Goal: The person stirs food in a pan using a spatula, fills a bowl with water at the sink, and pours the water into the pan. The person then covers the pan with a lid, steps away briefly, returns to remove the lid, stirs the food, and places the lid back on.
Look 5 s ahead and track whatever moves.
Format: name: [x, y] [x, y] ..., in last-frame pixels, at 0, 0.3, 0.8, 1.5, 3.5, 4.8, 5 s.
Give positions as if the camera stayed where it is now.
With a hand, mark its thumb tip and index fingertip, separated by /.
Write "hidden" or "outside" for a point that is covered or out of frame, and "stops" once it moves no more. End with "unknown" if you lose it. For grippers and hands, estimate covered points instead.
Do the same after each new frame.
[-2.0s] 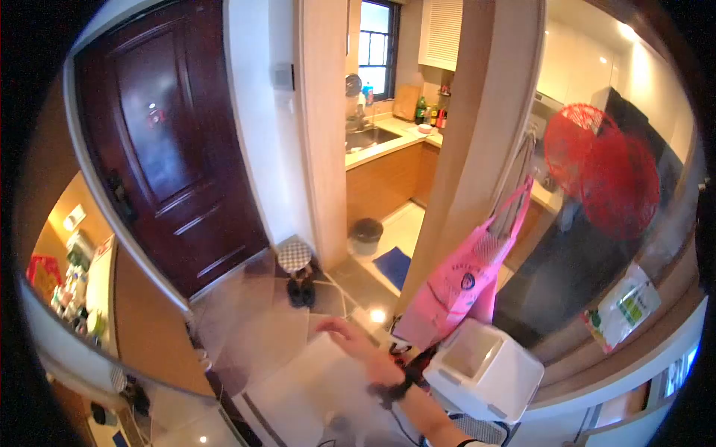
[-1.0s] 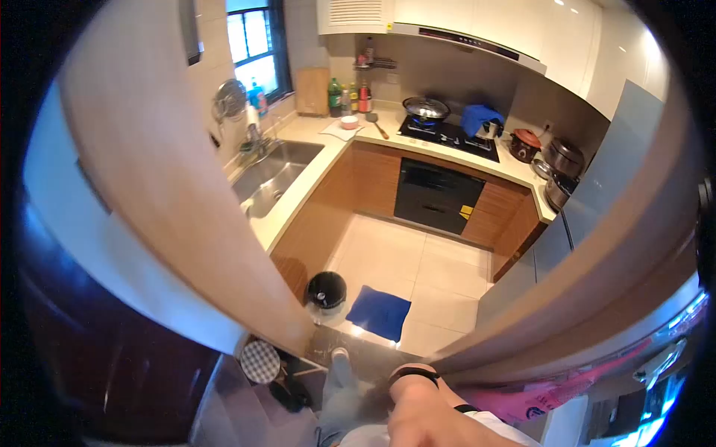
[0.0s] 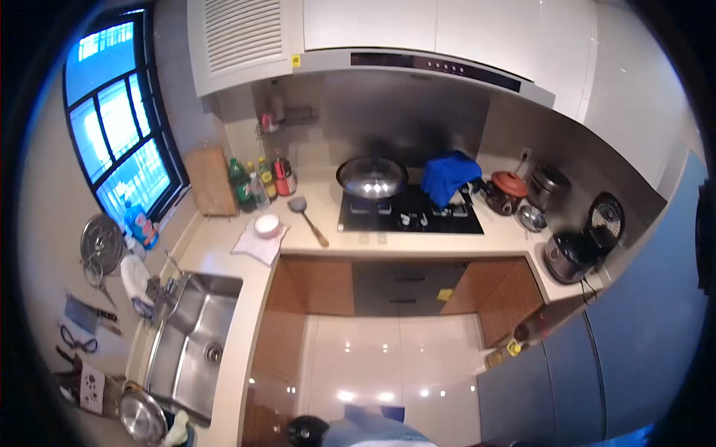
left hand: [300, 427]/[302, 430] [296, 395]/[299, 399] [321, 230]/[323, 233] [304, 311]/[304, 316] [317, 308]/[320, 308] [313, 335]/[316, 338] [308, 324]/[311, 327]
right hand: outside [415, 366]/[417, 367] [325, 241]/[323, 243] [402, 300]/[404, 303] [405, 310]/[401, 307] [347, 267]/[347, 270] [333, 248]/[334, 249]

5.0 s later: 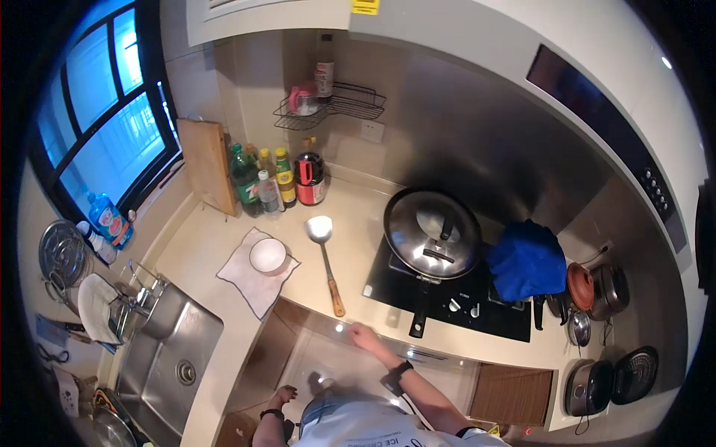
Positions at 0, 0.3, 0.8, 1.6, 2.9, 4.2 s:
metal spatula with wooden handle: [328, 264] [326, 257] [325, 267] [518, 307] [497, 266] [470, 258]
steel wok lid: [433, 232] [433, 232] [433, 232] [437, 233] [332, 226] [339, 213]
left hand: [293, 390]/[297, 390] [290, 389]/[294, 389] [276, 390]/[281, 391] [449, 217]/[443, 208] [306, 214]/[306, 225] [307, 205]/[314, 209]
right hand: [348, 331]/[349, 329] [329, 306]/[340, 297] [337, 309]/[338, 310] [491, 365]/[508, 353] [521, 291]/[523, 290] [487, 250]/[487, 253]

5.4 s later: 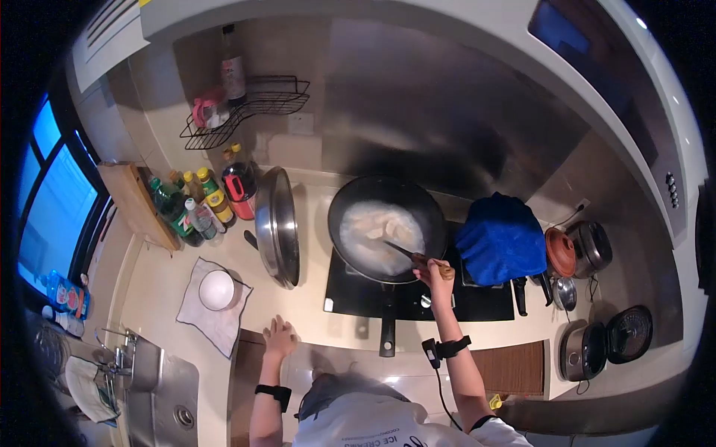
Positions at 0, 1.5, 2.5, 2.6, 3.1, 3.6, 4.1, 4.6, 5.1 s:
metal spatula with wooden handle: [408, 255] [460, 237] [415, 258] [414, 258] [425, 258] [440, 270] [444, 275] stops
right hand: [431, 261]/[431, 262] [486, 231]/[485, 229] [451, 265]/[446, 265] [450, 266]/[446, 265] [455, 292]/[456, 281] [465, 315]/[469, 304] [466, 322]/[471, 311] stops

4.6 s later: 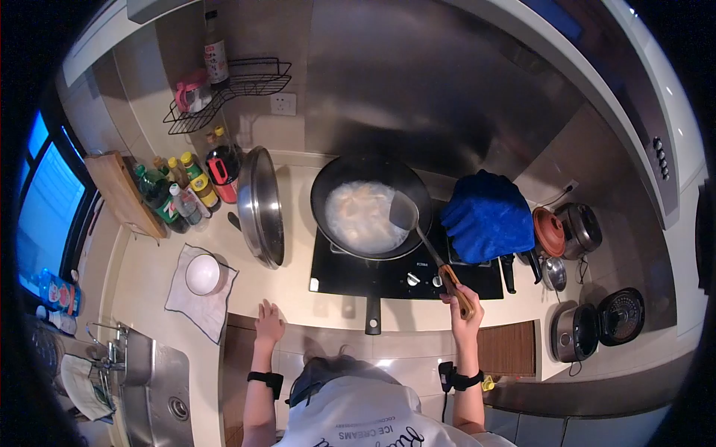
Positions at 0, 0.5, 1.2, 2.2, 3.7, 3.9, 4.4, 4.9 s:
metal spatula with wooden handle: [430, 249] [431, 249] [433, 240] [434, 252] [430, 268] [431, 267] [442, 259] [447, 258]
right hand: [452, 298]/[457, 287] [452, 294]/[457, 284] [451, 287]/[457, 277] [460, 291]/[462, 283] [484, 296]/[478, 294] [484, 296]/[479, 293] [487, 297]/[484, 291] [489, 297]/[487, 291]

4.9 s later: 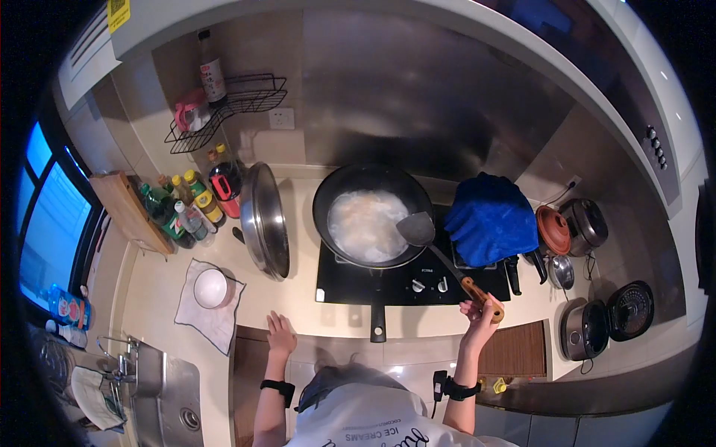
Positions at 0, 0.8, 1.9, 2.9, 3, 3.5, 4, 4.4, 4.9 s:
metal spatula with wooden handle: [447, 264] [447, 264] [443, 266] [443, 243] [443, 242] [419, 248] [397, 245] [394, 244] [404, 244]
right hand: [491, 301]/[490, 294] [490, 300]/[489, 295] [487, 301]/[485, 295] [474, 265]/[474, 261] [471, 258]/[469, 255] [454, 256]/[452, 253] [432, 255]/[428, 251] [431, 256]/[426, 251] [442, 263]/[441, 258]

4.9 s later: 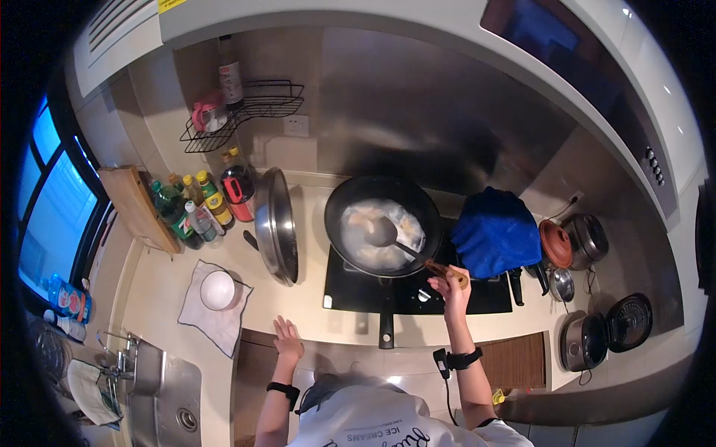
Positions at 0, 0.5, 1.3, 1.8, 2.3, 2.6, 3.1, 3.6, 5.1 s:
metal spatula with wooden handle: [415, 254] [443, 248] [449, 247] [430, 266] [435, 268] [435, 271] [445, 269] [445, 272] [490, 284]
steel wok lid: [275, 226] [275, 226] [275, 226] [275, 226] [275, 226] [275, 226] [275, 226] [275, 226] [380, 194]
right hand: [452, 272]/[450, 268] [462, 298]/[468, 290] [464, 306]/[470, 297] [447, 314]/[452, 304] [452, 316]/[458, 309] [453, 318]/[459, 312] [495, 310]/[488, 300] [503, 324]/[489, 313] [522, 343]/[516, 331]

